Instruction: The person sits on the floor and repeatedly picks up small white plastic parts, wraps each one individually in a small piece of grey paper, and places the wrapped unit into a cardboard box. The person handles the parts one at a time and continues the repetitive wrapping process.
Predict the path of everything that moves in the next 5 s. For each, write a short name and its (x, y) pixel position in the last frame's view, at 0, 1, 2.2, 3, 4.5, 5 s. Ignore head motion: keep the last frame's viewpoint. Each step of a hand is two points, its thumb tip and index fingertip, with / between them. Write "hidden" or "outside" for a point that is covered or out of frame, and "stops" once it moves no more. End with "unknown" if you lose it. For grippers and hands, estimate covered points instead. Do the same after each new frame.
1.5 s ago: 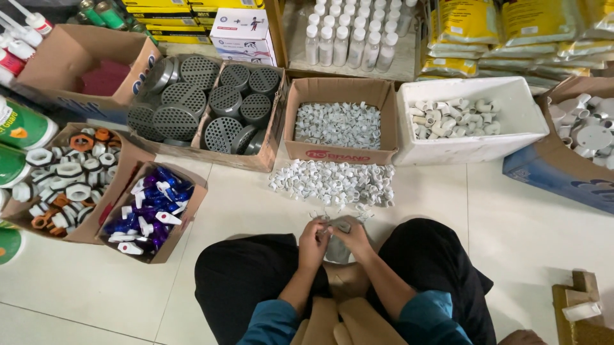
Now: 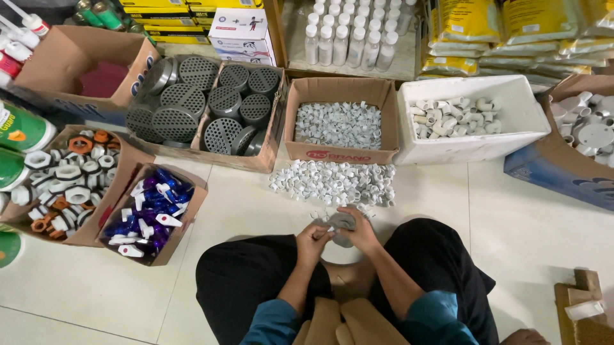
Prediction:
grey cloth: (342, 228) (342, 239) (339, 244) (340, 245) (338, 242) (334, 249)
left hand: (335, 232)/(328, 228) (340, 232)/(335, 227) (331, 227)/(331, 219) (335, 231)/(337, 222) (331, 228)/(319, 214) (338, 231)/(334, 226)
right hand: (338, 230)/(337, 208) (340, 229)/(347, 216) (340, 229)/(348, 225) (331, 227)/(331, 222) (337, 222)/(341, 215) (334, 230)/(334, 232)

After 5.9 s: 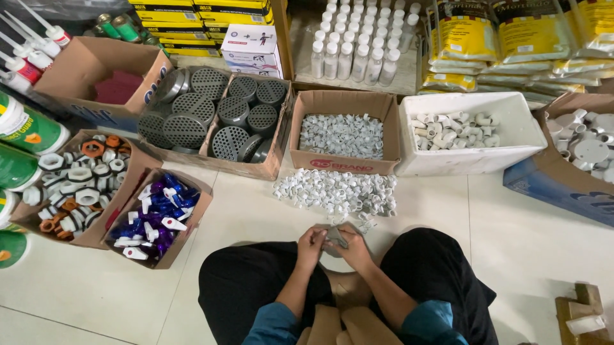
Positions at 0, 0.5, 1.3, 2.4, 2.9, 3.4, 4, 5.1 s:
grey cloth: (334, 241) (333, 249) (331, 244) (338, 237) (349, 230) (331, 226) (351, 232) (352, 208)
left hand: (326, 231)/(327, 231) (326, 230)/(327, 225) (322, 229)/(325, 227) (331, 240)/(330, 227) (338, 240)/(342, 236) (324, 230)/(330, 228) (352, 236)/(347, 230) (342, 246)/(340, 236)
right hand: (330, 243)/(330, 232) (336, 235)/(333, 237) (332, 240)/(329, 236) (346, 232)/(345, 232) (362, 223)/(368, 221) (334, 235)/(329, 226) (355, 230)/(358, 227) (352, 182)/(352, 186)

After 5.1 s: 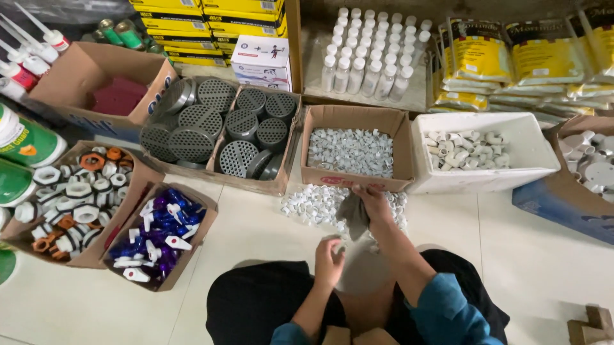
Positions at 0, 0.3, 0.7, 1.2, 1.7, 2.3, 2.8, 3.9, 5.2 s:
grey cloth: (354, 213) (344, 176) (356, 241) (352, 250) (344, 247) (342, 249) (342, 245) (344, 250) (328, 249)
left hand: (343, 250)/(341, 240) (350, 271)/(359, 247) (345, 244)/(345, 247) (330, 249)/(329, 232) (330, 252)/(329, 241) (325, 246)/(326, 242) (326, 243)/(327, 235) (332, 250)/(333, 244) (331, 257)/(327, 244)
right hand: (354, 187)/(354, 190) (350, 150)/(360, 144) (360, 214)/(355, 218) (341, 245)/(358, 241) (335, 241)/(354, 237) (328, 251)/(345, 231) (332, 250)/(343, 232) (342, 258)/(342, 242) (326, 251)/(329, 242)

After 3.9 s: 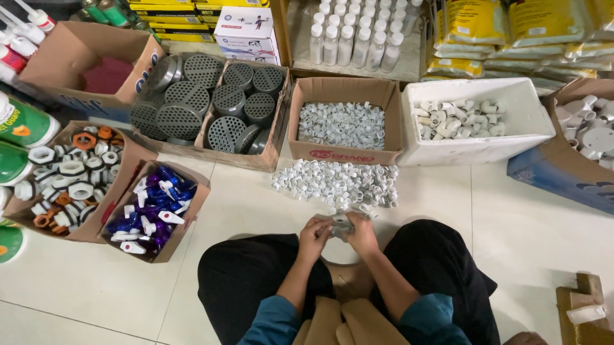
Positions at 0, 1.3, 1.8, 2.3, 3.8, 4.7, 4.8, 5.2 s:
grey cloth: (342, 224) (327, 223) (342, 231) (351, 222) (370, 170) (338, 222) (336, 223) (338, 228)
left hand: (330, 225)/(331, 219) (330, 231)/(326, 219) (328, 232)/(332, 220) (334, 227)/(329, 219) (347, 224)/(352, 223) (322, 220)/(319, 214) (320, 220)/(319, 217) (329, 228)/(330, 218)
right hand: (341, 232)/(340, 216) (324, 225)/(328, 217) (338, 217)/(338, 221) (334, 216)/(352, 215) (368, 183)/(367, 167) (330, 219)/(348, 217) (332, 227)/(337, 216) (343, 236)/(333, 227)

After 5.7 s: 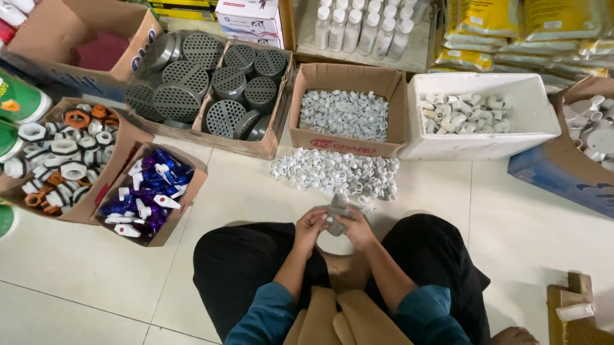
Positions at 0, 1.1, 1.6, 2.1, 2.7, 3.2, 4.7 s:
grey cloth: (337, 215) (346, 219) (334, 219) (328, 217) (336, 212) (343, 219) (345, 123)
left hand: (327, 214)/(327, 209) (339, 224)/(339, 216) (325, 221)/(323, 217) (320, 211)/(323, 206) (327, 216)/(329, 216) (340, 227)/(338, 221) (353, 225)/(358, 219)
right hand: (332, 212)/(336, 204) (338, 211)/(345, 207) (333, 227)/(337, 210) (328, 222)/(331, 214) (336, 216)/(338, 211) (334, 216)/(339, 213) (350, 111)/(356, 110)

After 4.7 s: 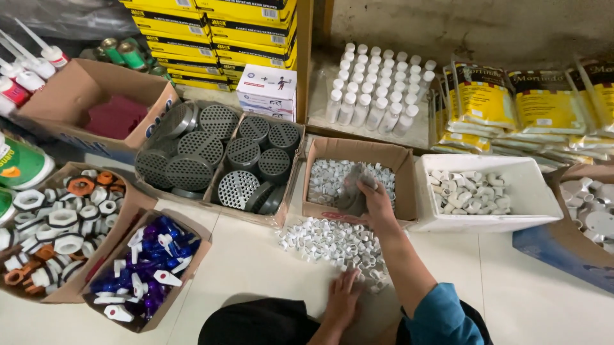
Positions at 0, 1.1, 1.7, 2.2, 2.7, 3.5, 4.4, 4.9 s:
grey cloth: (355, 190) (345, 306) (338, 290) (345, 300) (340, 282) (343, 305) (339, 282) (351, 291)
left hand: (360, 291)/(365, 283) (335, 285)/(338, 275) (330, 285)/(328, 281) (336, 285)/(337, 281) (334, 284)/(334, 278) (341, 292)/(339, 284) (334, 286)/(333, 283) (337, 285)/(338, 279)
right hand: (360, 179)/(364, 177) (337, 283)/(341, 285) (337, 296)/(332, 285) (342, 285)/(343, 273) (335, 286)/(333, 280) (340, 280)/(342, 288) (334, 287)/(332, 280) (361, 270)/(367, 276)

